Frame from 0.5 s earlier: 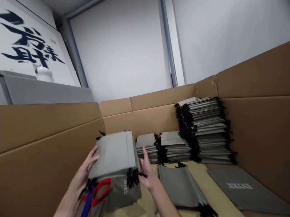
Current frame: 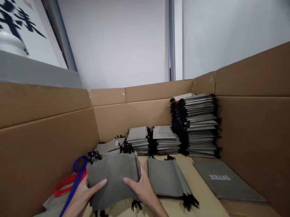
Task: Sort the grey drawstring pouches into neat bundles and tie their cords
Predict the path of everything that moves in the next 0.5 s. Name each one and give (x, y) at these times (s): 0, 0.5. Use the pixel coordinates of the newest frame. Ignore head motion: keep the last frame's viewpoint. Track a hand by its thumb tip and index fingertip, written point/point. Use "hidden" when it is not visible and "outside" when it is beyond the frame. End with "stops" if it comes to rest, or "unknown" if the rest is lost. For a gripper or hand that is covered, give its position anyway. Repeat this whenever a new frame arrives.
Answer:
bundle of grey drawstring pouches: (114, 180) (108, 195)
left hand: (103, 177)/(103, 169) (104, 201)/(98, 197)
right hand: (125, 180)/(131, 162) (119, 198)/(125, 178)

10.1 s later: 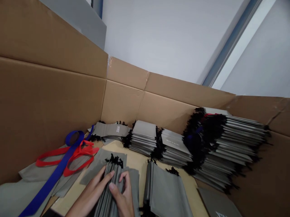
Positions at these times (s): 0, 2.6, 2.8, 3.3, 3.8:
bundle of grey drawstring pouches: (110, 192) (111, 189) (111, 190) (112, 188) (115, 189)
left hand: (108, 177)/(110, 170) (109, 171)/(106, 166) (112, 171)/(106, 165) (112, 171)/(112, 165) (116, 174)/(113, 167)
right hand: (113, 184)/(119, 183) (119, 184)/(116, 180) (115, 180)/(116, 184) (117, 184)/(118, 178) (126, 180)/(124, 174)

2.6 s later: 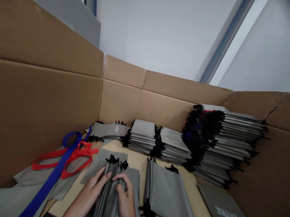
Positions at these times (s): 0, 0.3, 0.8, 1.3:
left hand: (107, 172)/(105, 167) (111, 171)/(105, 166) (111, 172)/(110, 166) (115, 175)/(112, 168)
right hand: (118, 184)/(115, 181) (113, 181)/(115, 184) (116, 184)/(117, 179) (126, 180)/(124, 174)

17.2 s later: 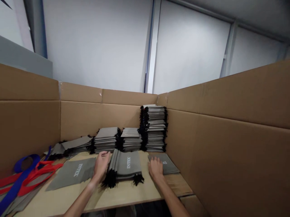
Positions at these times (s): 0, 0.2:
left hand: (107, 153)/(106, 156) (99, 164)/(99, 168)

